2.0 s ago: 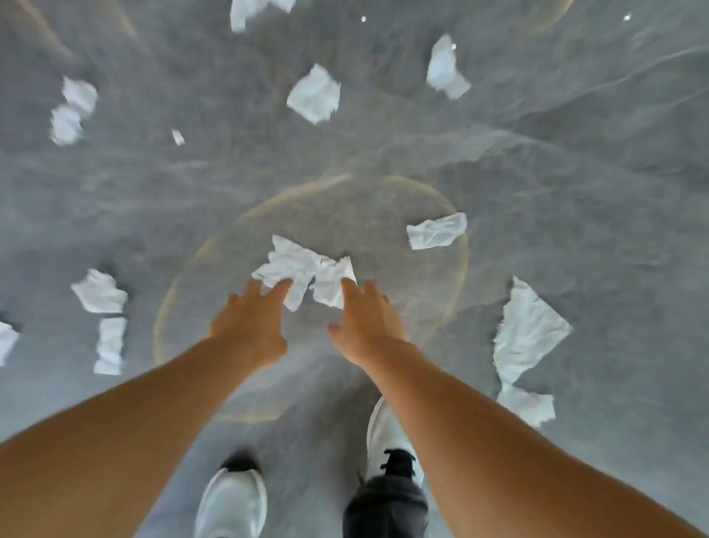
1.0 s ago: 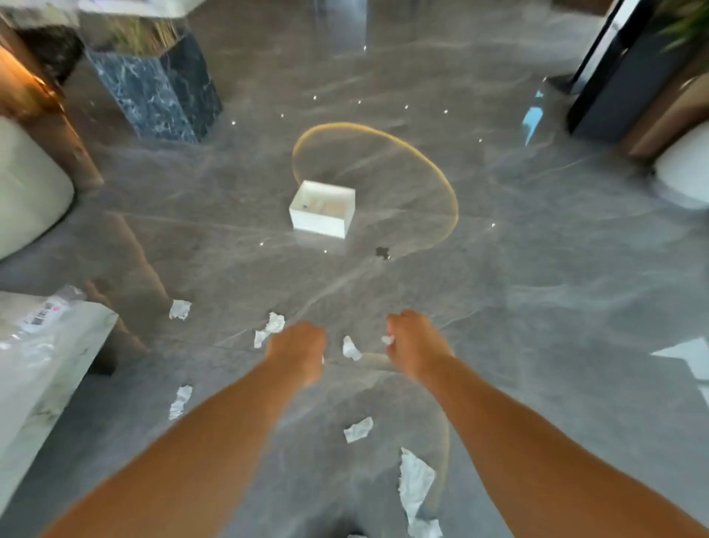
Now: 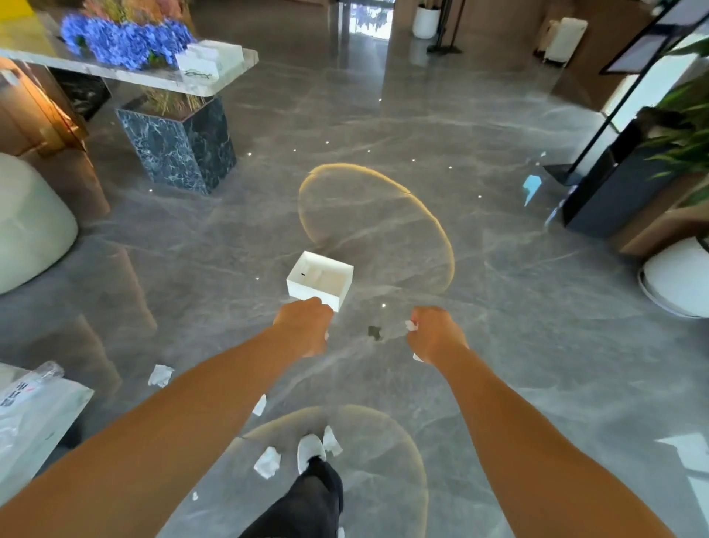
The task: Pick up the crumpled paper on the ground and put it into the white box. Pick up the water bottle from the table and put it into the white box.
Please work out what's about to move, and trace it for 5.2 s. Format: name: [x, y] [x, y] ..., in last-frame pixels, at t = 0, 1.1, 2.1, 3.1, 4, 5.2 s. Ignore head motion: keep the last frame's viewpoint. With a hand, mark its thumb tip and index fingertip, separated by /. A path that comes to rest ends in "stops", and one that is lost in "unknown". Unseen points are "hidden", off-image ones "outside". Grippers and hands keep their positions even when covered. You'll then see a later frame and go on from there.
crumpled white paper: [411, 326] [329, 250] hidden hidden hidden hidden
clear plastic water bottle: [24, 388] [24, 388] [24, 388] outside [194, 262] [320, 269]
left hand: [321, 332]/[323, 322] [313, 258]/[314, 255] [176, 325]/[173, 324] [13, 427]/[3, 433] [170, 291]/[170, 288] [310, 274]/[301, 274]
right hand: [413, 327]/[412, 329] [331, 250]/[333, 250] [190, 290]/[191, 288] [24, 402]/outside [201, 262]/[188, 255] [322, 269]/[321, 259]

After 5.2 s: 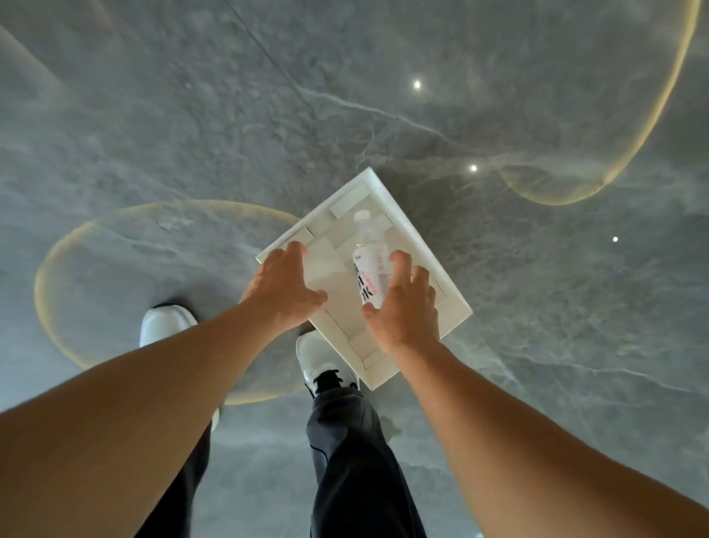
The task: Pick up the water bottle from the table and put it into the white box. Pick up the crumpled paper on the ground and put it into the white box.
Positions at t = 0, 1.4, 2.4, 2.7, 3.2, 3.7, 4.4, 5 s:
clear plastic water bottle: [372, 266] hidden hidden hidden [366, 283] stops
small white paper scrap: [61, 438] [61, 438] [0, 407] outside [228, 320] hidden hidden hidden
crumpled white paper: [81, 435] [81, 435] [81, 435] [81, 435] [81, 435] [81, 435] [81, 435] [98, 433]
crumpled white paper: [81, 526] [81, 526] [81, 526] [81, 526] [81, 526] [81, 526] [81, 526] [65, 519]
left hand: [322, 291]/[305, 251] outside outside outside [197, 303]/[200, 291] [329, 322]/[306, 286] outside [92, 529]/[63, 516]
right hand: [368, 302]/[392, 259] outside outside outside [245, 299]/[235, 292] [401, 334]/[387, 312] outside/[51, 531] [116, 450]/[101, 449]

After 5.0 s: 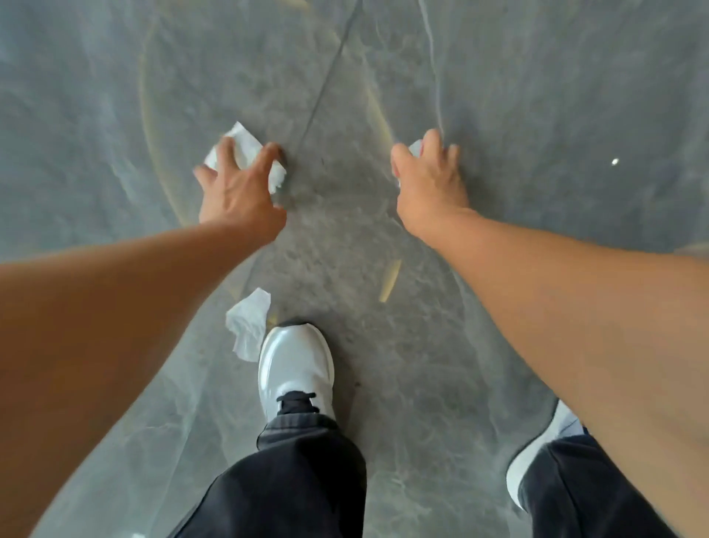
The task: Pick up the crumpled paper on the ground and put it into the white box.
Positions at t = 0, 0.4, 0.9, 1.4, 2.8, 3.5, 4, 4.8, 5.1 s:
crumpled white paper: [414, 151] [535, 239] outside hidden hidden hidden hidden hidden hidden
crumpled white paper: [246, 155] [426, 249] hidden hidden hidden hidden hidden hidden hidden
crumpled white paper: [249, 324] [249, 324] hidden hidden [260, 354] [618, 421] outside hidden hidden
left hand: [275, 206]/[276, 156] [438, 250]/[428, 241] outside outside [73, 344]/[82, 325] [537, 399]/[545, 384] outside [314, 514]/[331, 472] outside
right hand: [414, 189]/[398, 166] [569, 239]/[551, 222] outside outside [248, 352]/[250, 347] [666, 438]/[657, 427] outside [521, 480]/[504, 457] outside

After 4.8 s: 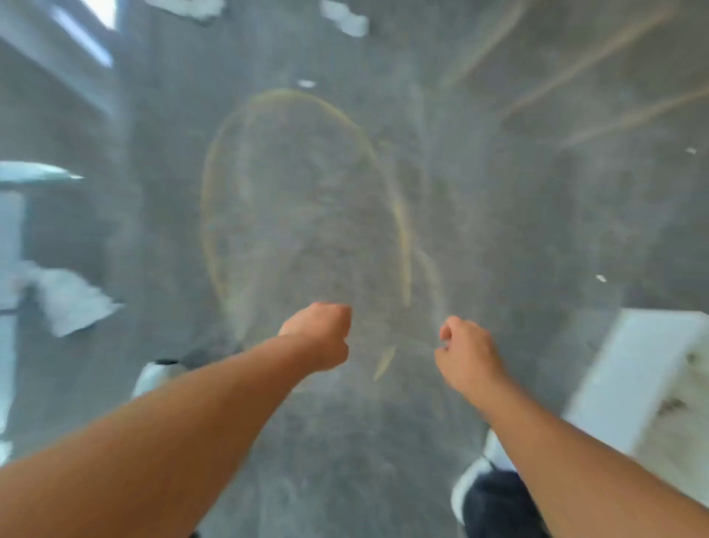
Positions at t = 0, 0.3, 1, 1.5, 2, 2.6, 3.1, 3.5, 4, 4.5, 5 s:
large triangular white paper: [72, 300] [72, 300] [72, 300] [153, 277] [383, 280] [698, 420] [687, 424] stops
small white paper scrap: [13, 283] [13, 283] [13, 283] [98, 289] [328, 295] outside hidden hidden hidden hidden hidden
twisted white paper: [345, 18] [345, 18] [345, 18] [345, 18] [345, 18] [345, 18] [345, 18] [345, 18] [345, 18] [345, 18] [351, 40]
crumpled white paper: [203, 8] [203, 8] [203, 8] [203, 8] [203, 8] [203, 8] [203, 8] [203, 8] [203, 8] [203, 8] [217, 20]
left hand: [336, 338]/[347, 328] [19, 369]/[36, 358] [10, 310]/[18, 282] [84, 293]/[93, 290] [324, 293]/[330, 292] outside [642, 371]/[647, 366] [523, 203]/[529, 206] outside [234, 6]/outside [245, 22]/[243, 20]
right hand: [448, 350]/[441, 342] [152, 303]/[146, 295] [91, 331]/[76, 321] [151, 301]/[147, 296] [388, 302]/[381, 298] outside [689, 474]/[689, 445] [623, 309]/[614, 298] outside/[313, 6] [314, 18]/[326, 6] [356, 38]/[354, 41]

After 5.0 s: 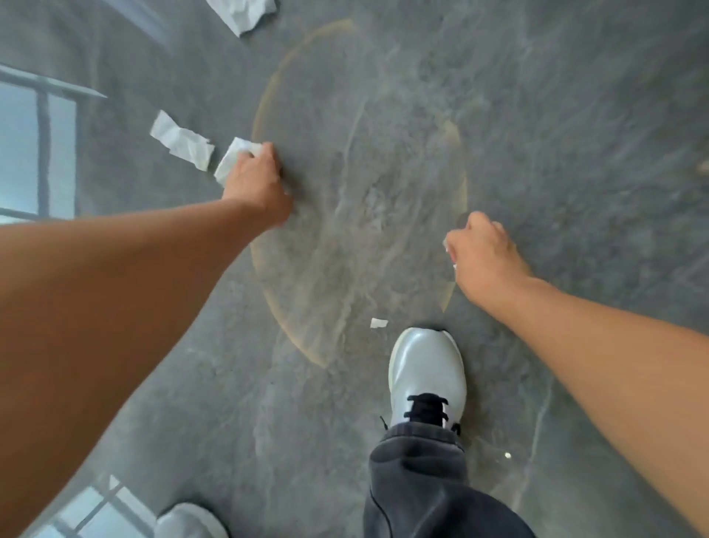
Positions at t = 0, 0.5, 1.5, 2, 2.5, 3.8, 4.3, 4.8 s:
twisted white paper: [450, 249] [430, 304] outside outside outside hidden hidden hidden
crumpled white paper: [237, 159] [252, 172] outside outside hidden hidden hidden hidden
crumpled white paper: [241, 13] [241, 13] [241, 13] [241, 13] [241, 13] [241, 13] [241, 13] outside
left hand: [277, 194]/[277, 176] [290, 218]/[296, 165] outside outside outside [271, 501]/[280, 469] [71, 325]/[110, 307] [181, 140]/[167, 95]
right hand: [460, 253]/[454, 248] [448, 310]/[435, 318] outside outside outside outside [223, 277]/[240, 258] [217, 47]/[202, 22]

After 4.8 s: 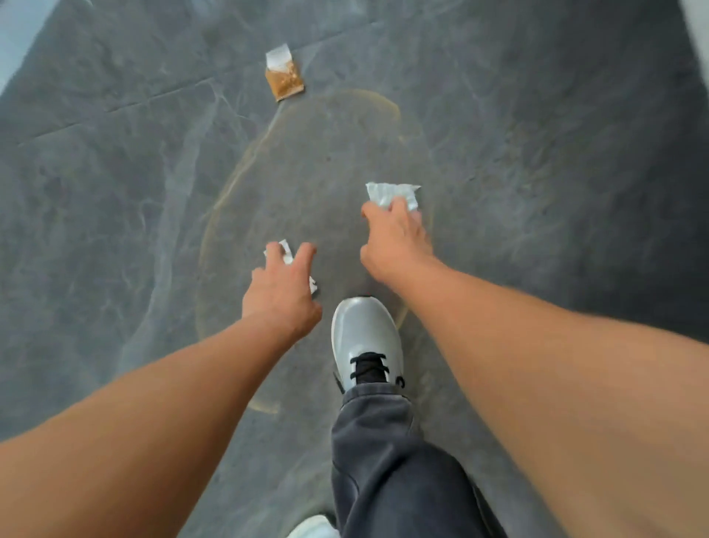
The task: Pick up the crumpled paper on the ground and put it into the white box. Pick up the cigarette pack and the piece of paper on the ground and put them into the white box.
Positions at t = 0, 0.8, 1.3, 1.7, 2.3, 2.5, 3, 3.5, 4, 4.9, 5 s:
white paper strip: [290, 262] [356, 447] outside outside hidden hidden hidden hidden hidden hidden hidden
crumpled white paper: [392, 196] [571, 323] outside outside hidden hidden hidden hidden hidden hidden hidden
left hand: [312, 300]/[312, 254] [210, 379]/[234, 359] outside outside outside outside outside outside outside [239, 81]/[221, 59] [226, 91]/[209, 64]
right hand: [373, 244]/[366, 214] [616, 412]/[578, 380] outside outside outside outside outside outside [113, 401]/[145, 340] [268, 63]/[294, 49] [281, 71]/[294, 56]

